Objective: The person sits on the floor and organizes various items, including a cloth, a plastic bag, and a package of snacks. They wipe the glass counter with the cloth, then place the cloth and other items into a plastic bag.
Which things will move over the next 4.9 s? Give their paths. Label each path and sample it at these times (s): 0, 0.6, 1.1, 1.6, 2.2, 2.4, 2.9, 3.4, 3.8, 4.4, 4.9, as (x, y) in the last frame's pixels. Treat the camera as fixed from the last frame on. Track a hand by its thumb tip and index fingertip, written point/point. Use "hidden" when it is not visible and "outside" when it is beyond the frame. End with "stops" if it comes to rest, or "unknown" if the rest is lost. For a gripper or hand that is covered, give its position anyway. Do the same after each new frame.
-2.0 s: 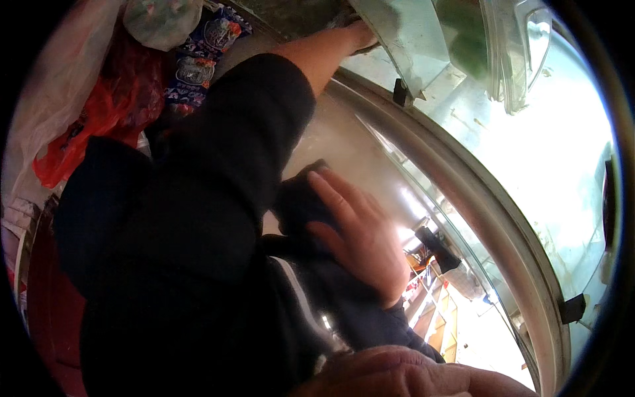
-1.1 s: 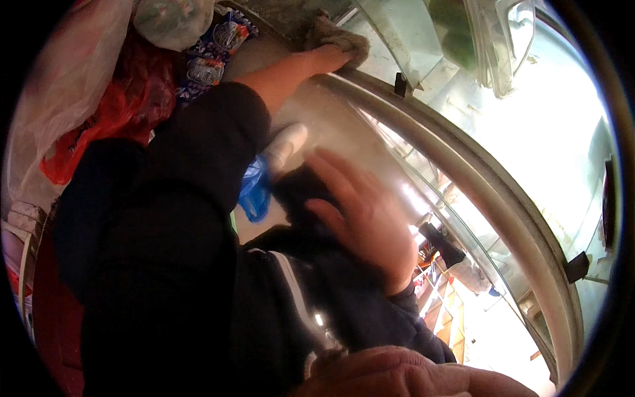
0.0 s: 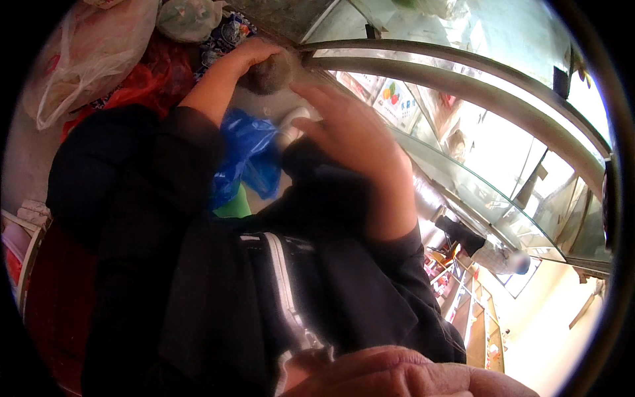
gray-brown cleaning cloth: (268, 72) (349, 33) (347, 42) (355, 36) (330, 39) (368, 30) (442, 7) (379, 26) (192, 62) (218, 24) (358, 19)
left hand: (287, 50)/(277, 49) (356, 32)/(355, 34) (348, 23)/(352, 31) (368, 39)/(363, 35) (342, 36)/(333, 31) (419, 23)/(403, 15) (437, 26)/(430, 29) (415, 6)/(402, 11) outside outside outside
right hand: (304, 122)/(300, 87) (309, 128)/(309, 92) (312, 132)/(313, 95) (317, 134)/(316, 93) (322, 127)/(326, 82) (317, 129)/(321, 90) (318, 142)/(320, 103) (297, 109)/(300, 81) (261, 80)/(277, 52) (279, 44)/(281, 46) (444, 55)/(415, 28)

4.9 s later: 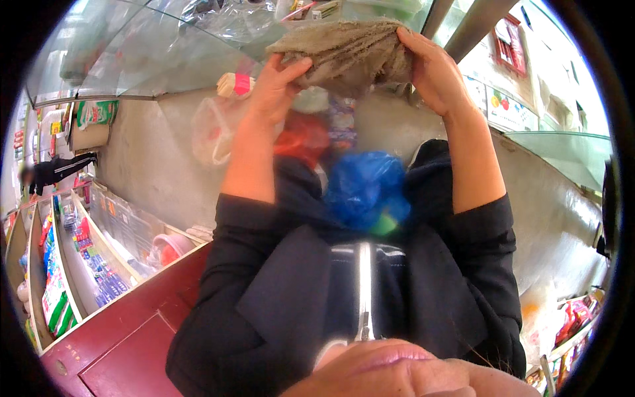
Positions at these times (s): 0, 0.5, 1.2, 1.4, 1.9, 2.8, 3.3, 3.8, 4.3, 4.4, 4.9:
gray-brown cleaning cloth: (347, 55) (357, 63) (368, 66) (365, 67) (385, 75) (382, 78) (374, 83) (326, 86) (331, 85) (332, 89) (324, 63)
left hand: (307, 61)/(302, 43) (294, 54)/(293, 33) (254, 48)/(253, 36) (249, 47)/(242, 29) (304, 73)/(283, 47) (339, 76)/(353, 54) (337, 85)/(336, 66) (298, 44)/(323, 44) (289, 49)/(313, 41) (269, 53)/(290, 43) (243, 53)/(250, 44)
right hand: (403, 32)/(382, 32) (421, 31)/(396, 30) (421, 22)/(394, 21) (422, 24)/(393, 22) (418, 23)/(385, 20) (457, 16)/(425, 7) (456, 23)/(421, 13) (370, 96)/(368, 96) (360, 58)/(364, 60) (395, 34)/(377, 36) (410, 37)/(410, 25)

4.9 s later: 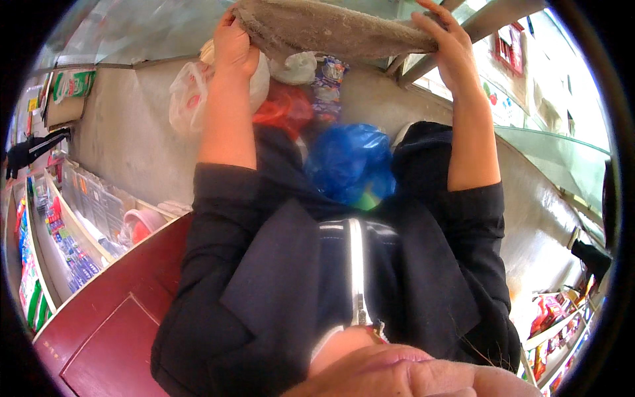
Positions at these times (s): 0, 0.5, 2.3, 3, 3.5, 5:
gray-brown cleaning cloth: (327, 30) (345, 62) (369, 40) (285, 11) (319, 16) (361, 76)
left hand: (240, 13)/(249, 5) (279, 17)/(294, 16) (367, 63)/(360, 31) (364, 50)/(366, 43) (363, 49)/(364, 48) (335, 70)/(336, 65)
right hand: (422, 18)/(421, 8) (420, 36)/(418, 36) (381, 25)/(371, 34) (296, 22)/(274, 6) (333, 24)/(309, 6) (359, 51)/(362, 51)

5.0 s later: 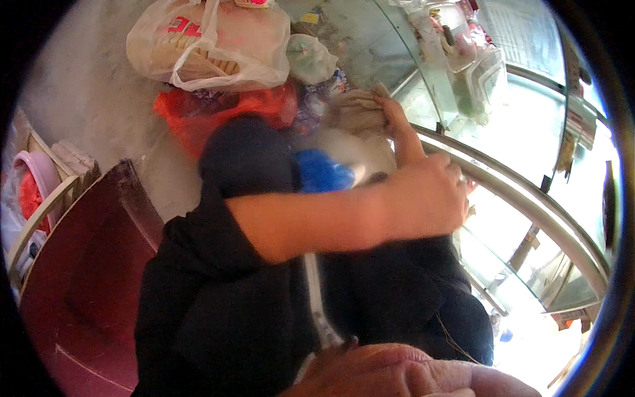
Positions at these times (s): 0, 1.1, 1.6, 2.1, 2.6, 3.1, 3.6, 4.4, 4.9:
gray-brown cleaning cloth: (357, 111) (352, 37) (341, 41) (343, 79) (394, 153) (399, 183) (302, 176) (296, 179) (289, 163)
white plastic bag with red print: (208, 45) (208, 45) (208, 45) (208, 45) (208, 45) (231, 60) (230, 59) (260, 46) (264, 52)
pack of wooden sticks with pink label: (254, 3) (254, 3) (254, 3) (254, 3) (254, 3) (254, 3) (254, 3) outside outside
left hand: (447, 204)/(446, 196) (389, 158)/(389, 136) (396, 182)/(397, 158) (359, 135)/(359, 118) (218, 51)/(206, 12) (292, 76)/(278, 69) (317, 78)/(286, 73) outside outside
right hand: (376, 93)/(374, 90) (346, 52)/(345, 40) (335, 56)/(338, 52) (360, 86)/(359, 81) (431, 133)/(403, 129) (396, 167)/(410, 133) (301, 148)/(327, 103) (279, 162)/(272, 131) (289, 108)/(273, 116)

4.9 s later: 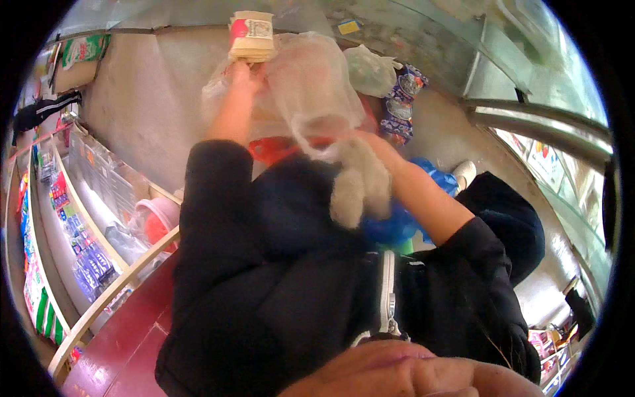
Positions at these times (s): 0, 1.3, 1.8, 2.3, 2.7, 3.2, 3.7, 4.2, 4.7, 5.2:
gray-brown cleaning cloth: (359, 184) (463, 263) (428, 201) (453, 174) (469, 151) (377, 153) (376, 142) (397, 128) (387, 141) (375, 159)
white plastic bag with red print: (293, 89) (346, 134) (349, 138) (372, 165) (362, 154) (348, 132) (355, 133) (356, 132) (355, 132) (367, 141)
pack of wooden sticks with pink label: (252, 37) (406, 157) (407, 177) (474, 152) (471, 154) (466, 158) stops
left hand: (243, 54)/(248, 53) (380, 154)/(385, 142) (378, 177)/(383, 159) (362, 193)/(341, 164) (358, 207)/(358, 175) (360, 205)/(360, 198) (366, 212)/(368, 206) (366, 212)/(369, 205) (364, 215)/(368, 207) (372, 227)/(369, 217)
right hand: (342, 130)/(332, 142) (453, 237)/(472, 204) (427, 181)/(434, 168) (480, 164)/(470, 167) (507, 150)/(490, 137) (385, 180)/(379, 159) (384, 165)/(375, 151) (405, 148)/(397, 130) (395, 161)/(390, 144) (380, 186)/(366, 174)

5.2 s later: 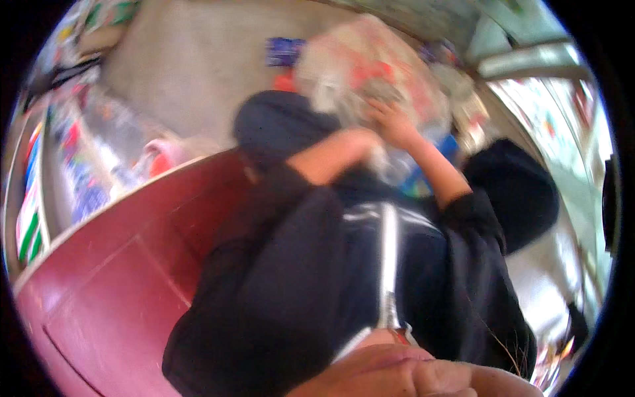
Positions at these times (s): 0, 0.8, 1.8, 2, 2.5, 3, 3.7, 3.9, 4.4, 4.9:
gray-brown cleaning cloth: (377, 97) (359, 83) (388, 125) (391, 127) (347, 92) (402, 57) (395, 75) (380, 81) (440, 79) (405, 69)
white plastic bag with red print: (369, 79) (369, 85) (373, 92) (372, 89) (386, 90) (377, 99) (386, 106) (390, 104) (388, 104) (383, 109)
left hand: (372, 161)/(369, 153) (369, 168)/(362, 160) (338, 86)/(330, 61) (325, 86)/(320, 68) (347, 130)/(350, 121) (358, 142)/(364, 138) (353, 144)/(356, 141) (351, 144)/(354, 140) (351, 143)/(353, 139) (357, 138)/(356, 137)
right hand: (381, 124)/(367, 110) (361, 116)/(350, 102) (393, 154)/(376, 147) (407, 137)/(395, 129) (364, 101)/(344, 87) (392, 70)/(394, 56) (388, 92)/(382, 77) (374, 112)/(367, 96) (427, 81)/(431, 72) (406, 100)/(399, 84)

